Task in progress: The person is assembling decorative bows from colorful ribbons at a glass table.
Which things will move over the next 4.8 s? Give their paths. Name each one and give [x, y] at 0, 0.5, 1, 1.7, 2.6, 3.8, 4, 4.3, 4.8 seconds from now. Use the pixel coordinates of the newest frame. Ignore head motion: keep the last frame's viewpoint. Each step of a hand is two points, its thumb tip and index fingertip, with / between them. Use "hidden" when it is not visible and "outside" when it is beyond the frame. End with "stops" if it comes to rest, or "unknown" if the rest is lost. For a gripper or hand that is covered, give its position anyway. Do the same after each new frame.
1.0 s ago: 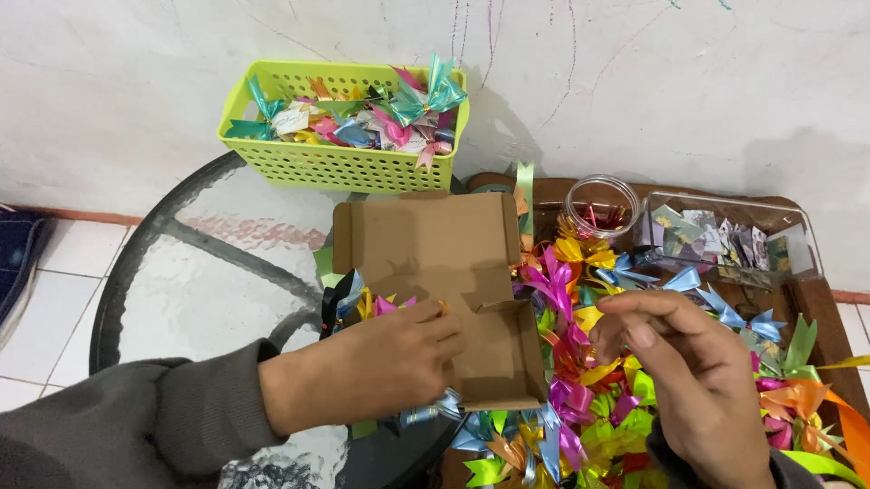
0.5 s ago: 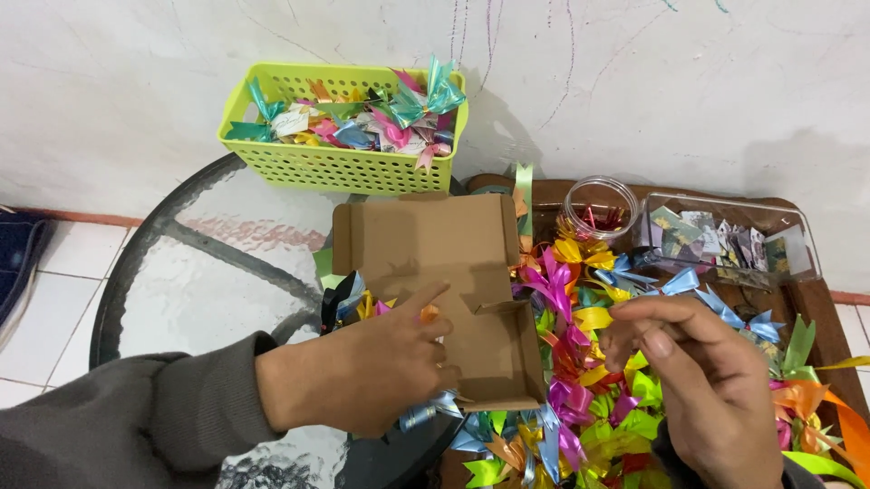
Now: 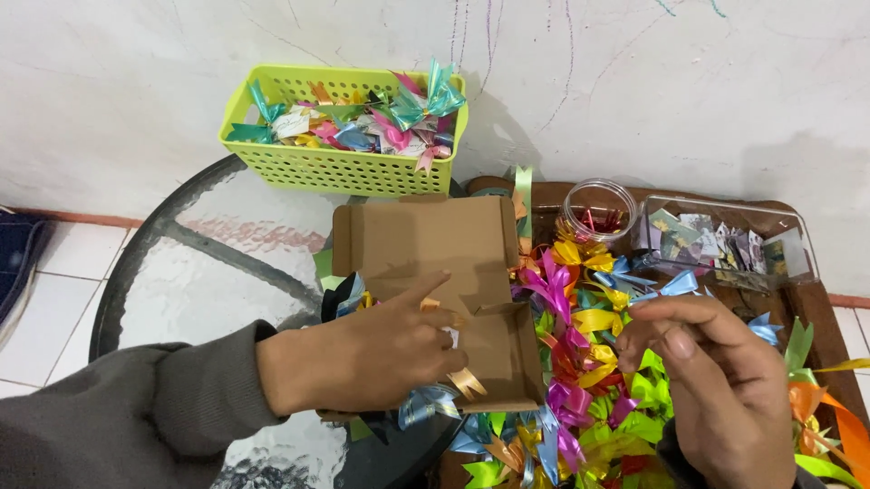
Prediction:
small green and gold card: [775, 258] [775, 258] [775, 258] hidden hidden [763, 245] [761, 244] [759, 245] [749, 208]
left hand: [424, 359]/[449, 362] [474, 438]/[441, 376] [479, 443]/[444, 376] [476, 439]/[496, 345] [475, 453]/[472, 380] [485, 396]/[498, 320] [483, 396]/[499, 321] [483, 398]/[495, 327] [492, 382]/[511, 324]
right hand: [673, 333]/[637, 309] [680, 331]/[643, 309] [710, 322]/[678, 296] [745, 221]/[732, 228] [725, 240]/[741, 275] [791, 246]/[792, 235] [785, 240]/[794, 230] [789, 237]/[789, 241] [783, 210]/[784, 216]

